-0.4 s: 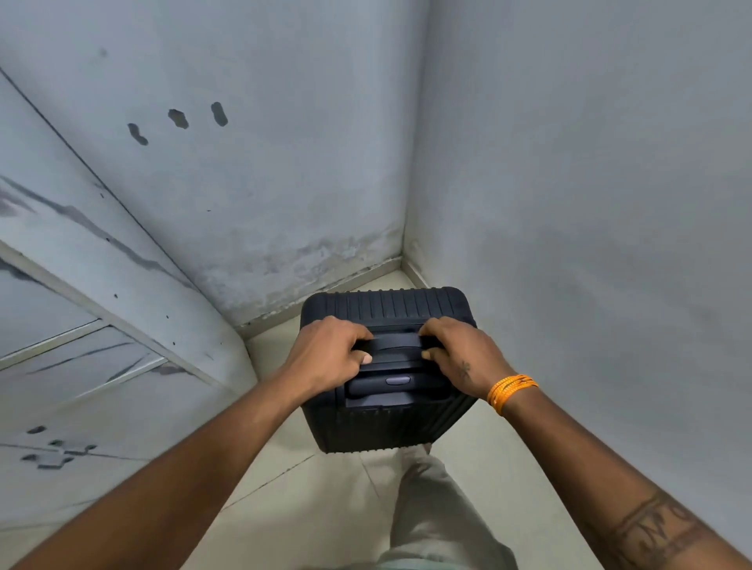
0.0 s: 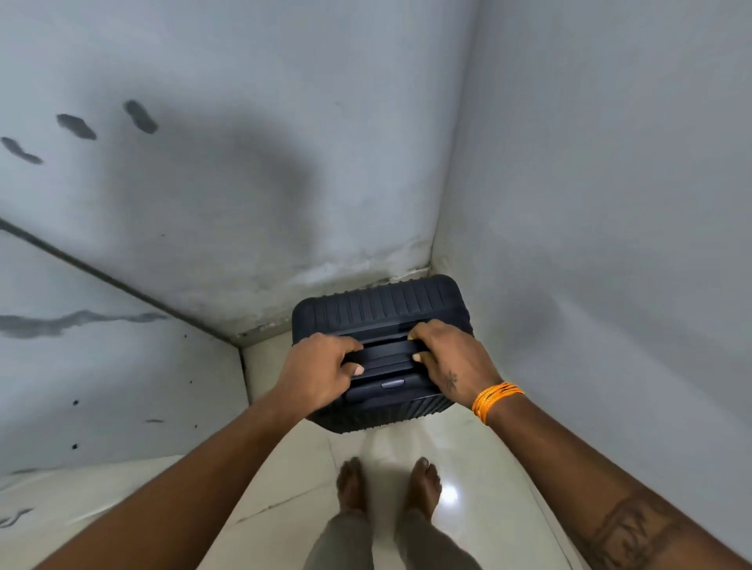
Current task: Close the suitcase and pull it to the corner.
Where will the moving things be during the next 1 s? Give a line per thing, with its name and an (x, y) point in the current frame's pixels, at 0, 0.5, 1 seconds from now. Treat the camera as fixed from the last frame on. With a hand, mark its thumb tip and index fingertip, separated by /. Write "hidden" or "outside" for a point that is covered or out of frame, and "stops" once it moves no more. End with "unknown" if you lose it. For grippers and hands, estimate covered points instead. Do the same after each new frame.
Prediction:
black hard-shell suitcase: (383, 350) (397, 263) (405, 252)
left hand: (365, 354)/(365, 332) (386, 277)/(387, 266) (394, 265)/(391, 256)
right hand: (424, 344)/(414, 331) (431, 267)/(421, 259) (437, 255)/(427, 244)

